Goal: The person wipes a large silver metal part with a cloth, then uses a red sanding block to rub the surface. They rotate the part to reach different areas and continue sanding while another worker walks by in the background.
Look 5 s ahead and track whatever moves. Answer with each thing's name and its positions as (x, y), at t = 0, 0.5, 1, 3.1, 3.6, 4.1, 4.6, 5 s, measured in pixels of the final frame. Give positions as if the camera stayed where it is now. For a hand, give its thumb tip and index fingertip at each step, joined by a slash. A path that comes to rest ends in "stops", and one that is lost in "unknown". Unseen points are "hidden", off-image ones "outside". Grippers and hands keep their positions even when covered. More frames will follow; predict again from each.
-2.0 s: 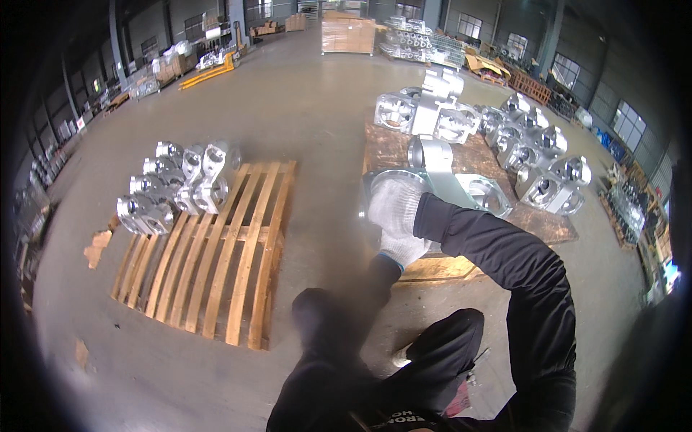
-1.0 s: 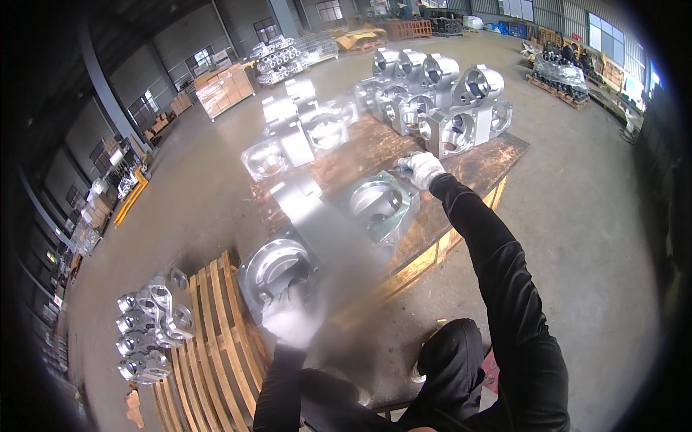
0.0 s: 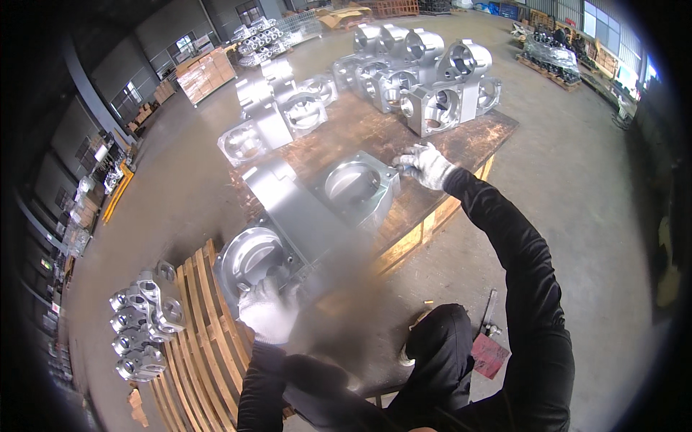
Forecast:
small blue-handled deburring tool: (404, 162) (409, 182) (409, 182) (330, 265) (324, 276) (320, 300) (384, 164) (376, 148)
left hand: (291, 283)/(274, 284) (290, 278)/(273, 283) (296, 278)/(278, 282) (243, 268)/(222, 249) (244, 273)/(223, 251) (244, 270)/(222, 257) (248, 271)/(257, 272) (240, 283)/(255, 278)
right hand: (409, 176)/(393, 163) (409, 189)/(408, 178) (407, 188)/(409, 180) (320, 269)/(328, 249) (322, 277)/(322, 260) (322, 311)/(314, 287) (371, 168)/(380, 158) (364, 147)/(375, 153)

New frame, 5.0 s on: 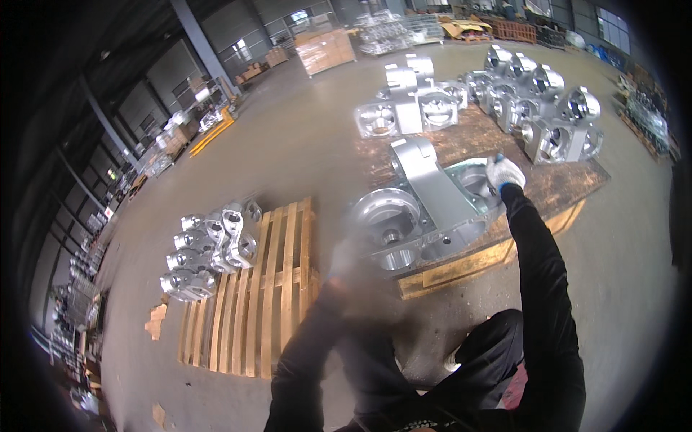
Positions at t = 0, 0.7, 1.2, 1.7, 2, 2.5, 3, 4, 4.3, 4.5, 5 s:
large silver machined metal housing: (435, 201) (457, 199) (440, 216) (436, 212) (420, 216) (436, 219) (438, 218) (443, 217) (445, 219) (441, 215) (410, 211)
small blue-handled deburring tool: (498, 160) hidden hidden hidden (518, 243) (477, 266) (452, 261) (456, 269) (510, 250) (510, 234) (463, 284)
left hand: (358, 234)/(370, 235) (362, 186)/(366, 187) (345, 236)/(345, 231) (343, 229)/(348, 224) (324, 224)/(311, 215) (418, 157)/(417, 145) (415, 159)/(415, 146) (408, 153)/(407, 144) (416, 161)/(400, 140) (417, 162)/(397, 138) (365, 130)/(361, 126)
right hand: (490, 156)/(496, 164) (537, 224)/(546, 231) (521, 211)/(525, 201) (517, 220)/(522, 230) (507, 239)/(523, 228) (475, 263)/(479, 262) (447, 263)/(451, 262) (452, 267)/(457, 261) (503, 242)/(511, 239) (507, 227)/(508, 227) (456, 288)/(464, 277)

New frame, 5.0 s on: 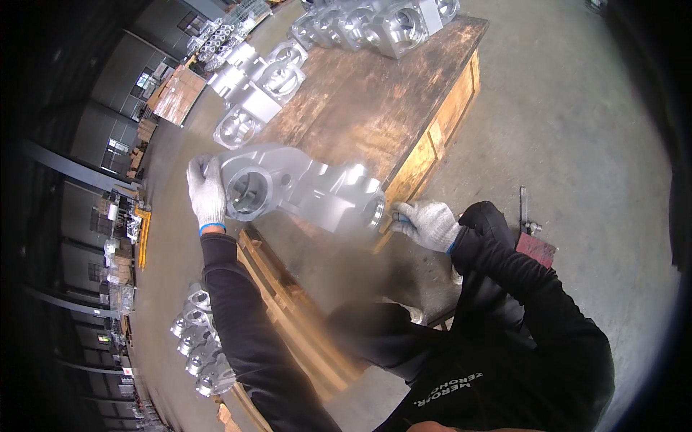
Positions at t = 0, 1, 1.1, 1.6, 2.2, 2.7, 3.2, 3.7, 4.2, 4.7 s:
large silver machined metal housing: (303, 192) (308, 192) (308, 190) (298, 190) (290, 179) (287, 183) (302, 187) (301, 203) (315, 180) (321, 168)
small blue-handled deburring tool: (400, 217) (402, 193) (403, 210) (317, 182) hidden hidden (368, 147) (398, 221) (386, 250) (378, 224)
left hand: (211, 161)/(209, 158) (210, 158)/(212, 157) (210, 158)/(212, 156) (219, 155)/(214, 150) (219, 152)/(218, 149) (218, 154)/(214, 149) (215, 155)/(204, 157) (235, 155)/(227, 146) (244, 151)/(226, 146) (288, 200)/(287, 204)
right hand: (396, 225)/(396, 210) (391, 201)/(391, 194) (391, 213)/(393, 206) (315, 190)/(305, 172) (277, 218)/(278, 217) (285, 201)/(298, 194) (355, 151)/(358, 147) (385, 224)/(391, 218) (382, 260)/(376, 240) (383, 234)/(381, 226)

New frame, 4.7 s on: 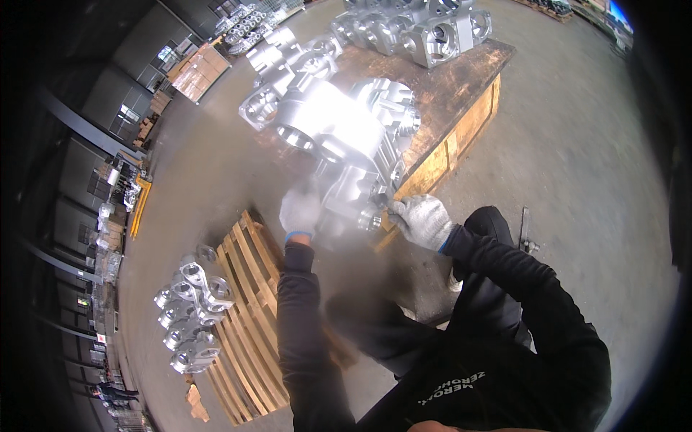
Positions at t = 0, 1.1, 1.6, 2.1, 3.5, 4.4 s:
small blue-handled deburring tool: (394, 213) (409, 205) (408, 188) (408, 164) hidden (408, 87)
left hand: (312, 175)/(307, 181) (310, 177)/(307, 183) (308, 181)/(306, 185) (306, 183)/(304, 189) (299, 183)/(299, 187) (318, 98)/(271, 86)
right hand: (397, 223)/(396, 214) (404, 213)/(401, 202) (406, 192)/(404, 184) (402, 176)/(407, 175) (420, 122)/(421, 122) (397, 90)/(400, 89)

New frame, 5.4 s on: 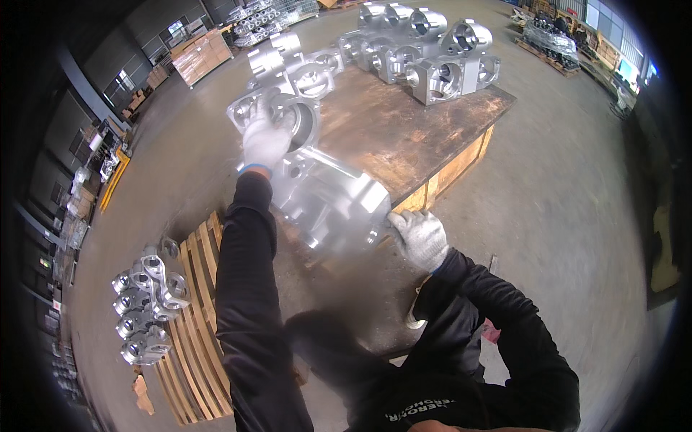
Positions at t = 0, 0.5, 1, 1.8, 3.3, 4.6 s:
small blue-handled deburring tool: (394, 227) (375, 268) (402, 227) (342, 131) (330, 145) (393, 167)
left hand: (289, 115)/(275, 93) (294, 108)/(276, 89) (292, 108)/(273, 90) (277, 102)/(274, 93) (268, 102)/(268, 96) (257, 112)/(249, 100)
right hand: (397, 231)/(396, 221) (366, 271)/(367, 260) (391, 233)/(389, 226) (335, 136)/(340, 126) (326, 154)/(326, 140) (382, 192)/(367, 176)

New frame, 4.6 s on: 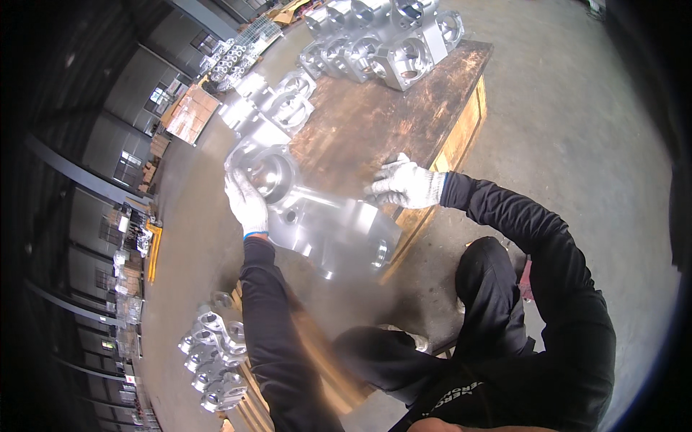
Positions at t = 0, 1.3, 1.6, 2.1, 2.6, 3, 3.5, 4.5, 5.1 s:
small blue-handled deburring tool: (385, 173) (400, 221) (398, 223) (392, 239) (398, 230) (410, 228) (398, 227) (399, 253) (409, 253)
left hand: (240, 173)/(229, 163) (241, 163)/(237, 157) (242, 164)/(238, 156) (247, 160)/(233, 153) (361, 203)/(343, 178) (366, 231)/(354, 189) (363, 230)/(357, 190) (375, 199)/(370, 185) (379, 203)/(380, 178)
right hand: (383, 200)/(363, 190) (396, 227)/(396, 213) (394, 227)/(395, 213) (393, 257)/(389, 233) (395, 234)/(396, 225) (403, 230)/(403, 222) (389, 231)/(392, 221) (393, 257)/(393, 242) (388, 282)/(397, 276)

